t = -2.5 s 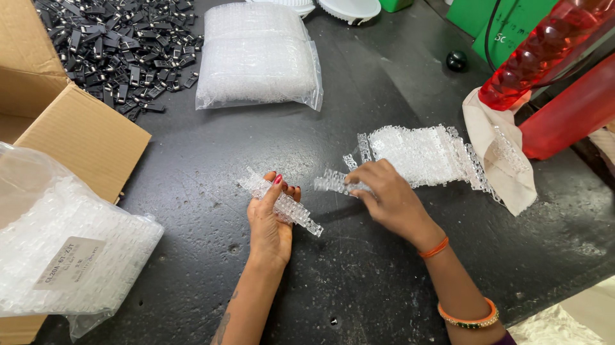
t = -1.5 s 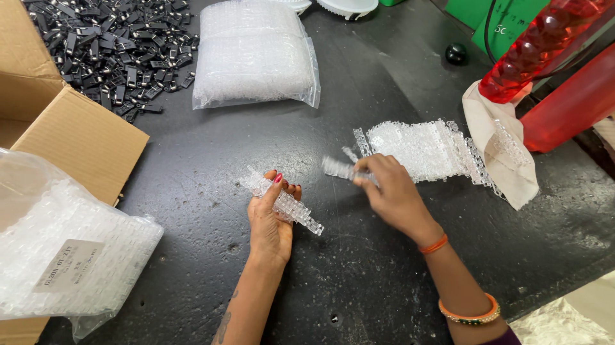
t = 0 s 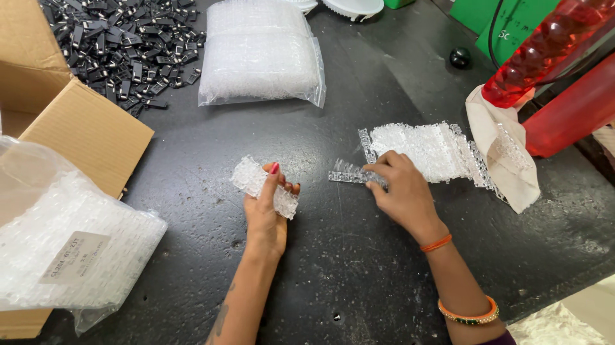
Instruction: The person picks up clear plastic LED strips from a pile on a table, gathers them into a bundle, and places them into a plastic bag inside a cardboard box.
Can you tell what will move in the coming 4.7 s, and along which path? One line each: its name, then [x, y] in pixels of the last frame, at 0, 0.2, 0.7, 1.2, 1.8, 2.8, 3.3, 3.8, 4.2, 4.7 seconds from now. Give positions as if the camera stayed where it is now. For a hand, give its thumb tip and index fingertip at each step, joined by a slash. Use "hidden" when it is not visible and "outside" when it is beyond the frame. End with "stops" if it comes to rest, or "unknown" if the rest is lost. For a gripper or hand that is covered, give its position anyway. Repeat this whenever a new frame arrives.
bundle of clear plastic strips: [265, 188] [269, 186] [297, 197] [316, 187] [282, 182] [306, 177] [270, 177] [266, 178] stops
clear plastic strip: [356, 176] [351, 178] [312, 169] hidden hidden hidden hidden hidden hidden hidden
clear plastic strip: hidden hidden hidden hidden hidden hidden [354, 166] [341, 183] [340, 191] [338, 195]
clear plastic strip: hidden hidden hidden hidden hidden hidden hidden [334, 192] [332, 202] [331, 223]
left hand: [279, 170]/[278, 167] [280, 169]/[279, 167] [303, 183]/[303, 180] [336, 195]/[312, 178] [306, 179]/[296, 171] [324, 184]/[310, 166] [290, 167]/[273, 166] [281, 166]/[273, 162] stops
right hand: [368, 182]/[366, 167] [363, 183]/[361, 172] [325, 192]/[328, 176] [392, 163]/[397, 149] [352, 170]/[361, 159] [374, 157]/[391, 144] [368, 176]/[373, 166] [344, 198]/[349, 183] [351, 196]/[351, 183] [349, 194]/[352, 183]

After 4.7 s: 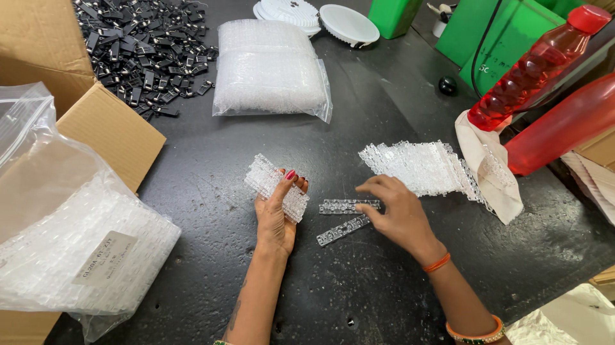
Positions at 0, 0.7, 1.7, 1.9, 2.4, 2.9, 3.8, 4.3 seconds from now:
bundle of clear plastic strips: [277, 188] [285, 191] [276, 181] [272, 180] [269, 182] [267, 183] [274, 185] [292, 177]
clear plastic strip: [348, 206] [315, 173] hidden hidden hidden hidden hidden hidden
left hand: [293, 177]/[281, 172] [302, 181]/[286, 177] [296, 175]/[273, 175] [292, 174]/[272, 173] [288, 176]/[258, 177] [286, 177]/[252, 183] [296, 179]/[280, 169] [310, 183]/[291, 168]
right hand: [358, 205]/[361, 195] [327, 186]/[330, 182] [386, 172]/[394, 165] [392, 167]/[398, 162] [396, 165]/[392, 161] [367, 178]/[373, 168] [299, 201]/[300, 172] [364, 186]/[366, 172]

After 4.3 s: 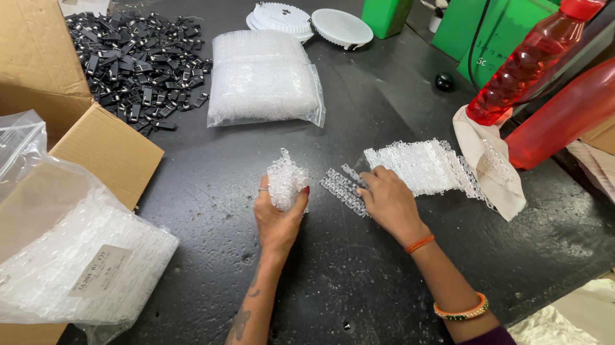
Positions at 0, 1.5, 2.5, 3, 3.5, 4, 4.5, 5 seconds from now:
bundle of clear plastic strips: [286, 183] [260, 192] [337, 208] [338, 214] [349, 211] [337, 208] [344, 206] [314, 198]
left hand: [304, 188]/[286, 174] [284, 186]/[256, 182] [352, 231]/[333, 193] [353, 226]/[326, 191] [357, 222]/[348, 188] [349, 219]/[336, 195] [339, 257]/[307, 182] [145, 247]/[112, 204]
right hand: [360, 189]/[361, 175] [295, 203]/[287, 187] [323, 230]/[333, 173] [314, 221]/[320, 188] [324, 209]/[333, 176] [313, 231]/[333, 172] [319, 214]/[324, 198] [291, 210]/[299, 195]

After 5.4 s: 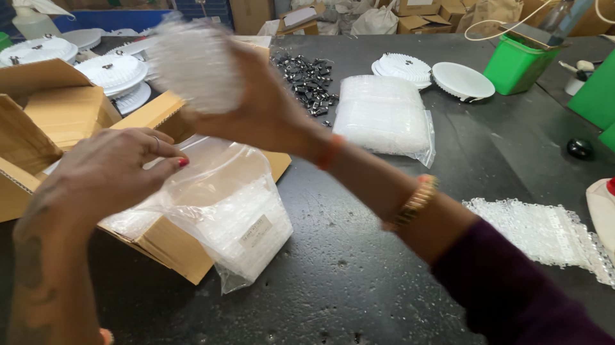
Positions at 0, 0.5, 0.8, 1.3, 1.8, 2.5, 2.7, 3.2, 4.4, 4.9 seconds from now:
labelled open zip bag of strips: [229, 209] [205, 198] [202, 196] [221, 196] [216, 193] [221, 191] [224, 191] [227, 197] [225, 191] [223, 191]
left hand: [179, 169]/[173, 165] [150, 173]/[167, 152] [153, 172]/[171, 150] [149, 167]/[172, 149] [156, 164]/[178, 146] [155, 158]/[177, 145] [152, 159]/[178, 146] [154, 161]/[172, 143] [199, 226]/[180, 203] [195, 252]/[192, 228]
right hand: [191, 125]/[193, 44] [233, 193]/[184, 180] [252, 211]/[194, 194] [224, 179]/[220, 181] [219, 166]/[217, 167] [220, 173]/[223, 172] [220, 175]/[223, 170] [215, 154]/[210, 161] [279, 168]/[267, 162] [280, 171]/[263, 172]

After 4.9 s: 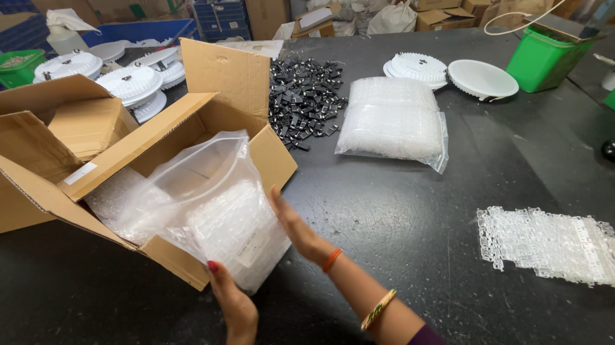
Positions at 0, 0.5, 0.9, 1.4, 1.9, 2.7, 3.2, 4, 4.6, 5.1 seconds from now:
bundle of clear plastic strips: hidden hidden hidden hidden [476, 265] [422, 253] [393, 238] [388, 245] [402, 250] [406, 248]
labelled open zip bag of strips: [226, 211] [267, 240] stops
clear plastic strip: hidden hidden hidden hidden hidden hidden hidden [483, 239] [470, 244] [481, 230]
left hand: [202, 268]/[201, 242] [195, 300]/[186, 263] [381, 252]/[382, 221] [421, 234]/[439, 233] [412, 229]/[434, 229] [416, 236]/[430, 231] [377, 224]/[395, 218] [379, 223]/[390, 219] [396, 226]/[404, 222] [398, 225]/[409, 222]
right hand: [287, 185]/[272, 185] [315, 199]/[297, 199] [481, 239]/[508, 223] [503, 288]/[513, 279] [486, 282]/[493, 270] [424, 265]/[424, 248] [425, 241]/[427, 227] [488, 244]/[490, 232] [461, 256]/[483, 257] [478, 229]/[463, 222]

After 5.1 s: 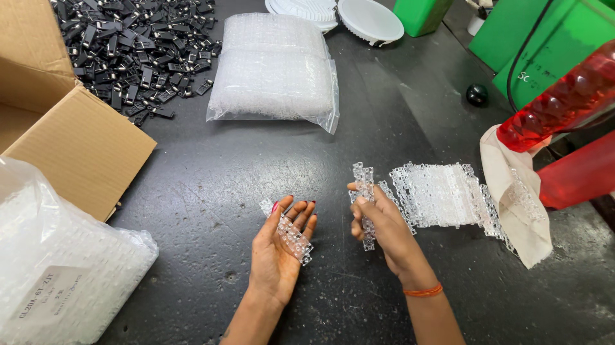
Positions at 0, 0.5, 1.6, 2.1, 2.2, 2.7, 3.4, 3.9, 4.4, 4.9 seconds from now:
bundle of clear plastic strips: [287, 232] [293, 230] [303, 236] [293, 235] [294, 237] [288, 231] [295, 228] [303, 230] [294, 236] [289, 238]
clear plastic strip: hidden hidden hidden [390, 200] [390, 200] [389, 200] [362, 194] [325, 202] hidden hidden
left hand: [276, 207]/[292, 198] [277, 209]/[293, 198] [297, 213]/[301, 203] [298, 215]/[297, 202] [298, 215]/[299, 201] [300, 214]/[293, 199] [303, 213]/[297, 194] [302, 211]/[305, 197] [305, 214]/[302, 204] [299, 213]/[297, 205]
right hand: [360, 200]/[349, 191] [310, 225]/[311, 200] [333, 215]/[331, 205] [365, 226]/[372, 217] [365, 220]/[368, 210] [372, 211]/[383, 205] [371, 197]/[361, 192] [339, 205]/[329, 193] [407, 211]/[417, 190] [375, 210]/[383, 202]

